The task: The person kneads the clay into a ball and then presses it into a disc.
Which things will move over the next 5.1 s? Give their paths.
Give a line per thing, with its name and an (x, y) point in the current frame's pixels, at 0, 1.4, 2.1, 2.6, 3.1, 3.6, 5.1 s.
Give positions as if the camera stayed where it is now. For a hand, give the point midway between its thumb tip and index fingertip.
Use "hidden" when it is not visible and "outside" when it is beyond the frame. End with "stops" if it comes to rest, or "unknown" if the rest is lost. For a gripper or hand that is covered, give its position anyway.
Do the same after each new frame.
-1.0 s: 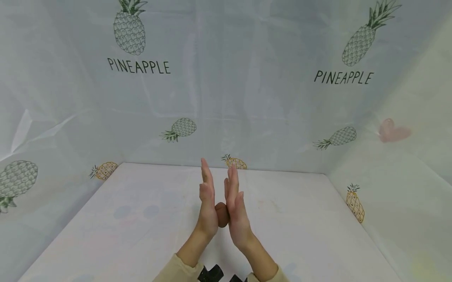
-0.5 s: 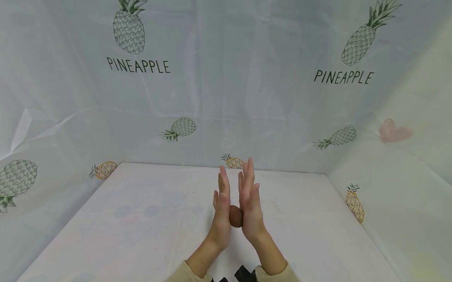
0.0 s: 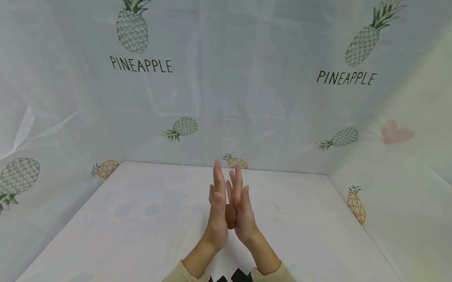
brown clay ball: (231, 216) (233, 214) (224, 215) (219, 213) (231, 214) (227, 213) (225, 214)
left hand: (216, 178) (220, 180) (206, 172) (197, 168) (216, 177) (209, 174) (208, 173)
right hand: (245, 176) (252, 173) (239, 178) (235, 179) (247, 175) (242, 176) (239, 178)

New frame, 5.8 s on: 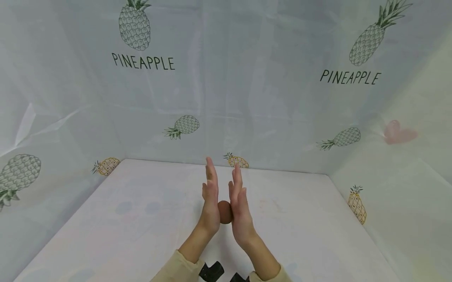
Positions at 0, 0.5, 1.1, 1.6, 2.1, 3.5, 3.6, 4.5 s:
brown clay ball: (225, 212) (236, 213) (233, 215) (228, 213) (239, 216) (231, 215) (227, 215) (236, 216)
left hand: (209, 170) (222, 177) (221, 177) (211, 172) (226, 180) (213, 172) (208, 170) (221, 177)
right hand: (243, 176) (256, 171) (249, 173) (246, 174) (255, 171) (246, 174) (243, 175) (253, 172)

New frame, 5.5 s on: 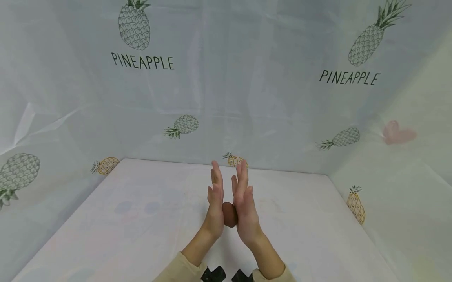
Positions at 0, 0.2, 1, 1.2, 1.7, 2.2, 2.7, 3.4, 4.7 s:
brown clay ball: (230, 215) (235, 215) (225, 215) (227, 214) (243, 216) (232, 217) (222, 213) (236, 216) (241, 216)
left hand: (215, 173) (221, 177) (210, 171) (211, 171) (232, 184) (220, 177) (208, 170) (225, 179) (228, 181)
right hand: (250, 173) (257, 171) (242, 176) (246, 175) (266, 168) (247, 174) (244, 175) (251, 172) (261, 169)

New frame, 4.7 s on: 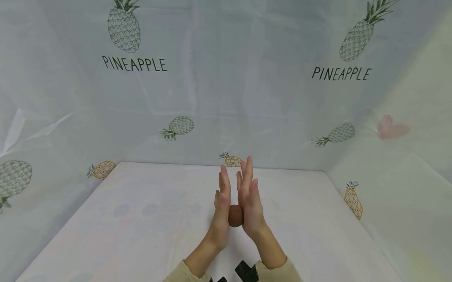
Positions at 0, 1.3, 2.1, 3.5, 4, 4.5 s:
brown clay ball: (236, 215) (229, 215) (226, 214) (221, 214) (233, 207) (258, 198)
left hand: (222, 181) (215, 178) (211, 175) (202, 176) (202, 171) (209, 172)
right hand: (254, 167) (242, 172) (241, 173) (238, 176) (250, 170) (260, 164)

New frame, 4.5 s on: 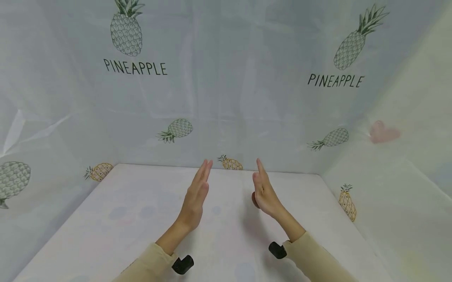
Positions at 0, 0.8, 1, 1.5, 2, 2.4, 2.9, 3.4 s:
left hand: (209, 173) (214, 198) (213, 203) (212, 209) (213, 210) (217, 213) (219, 210) (220, 207)
right hand: (258, 167) (252, 190) (250, 195) (247, 205) (246, 208) (247, 208) (246, 206) (246, 203)

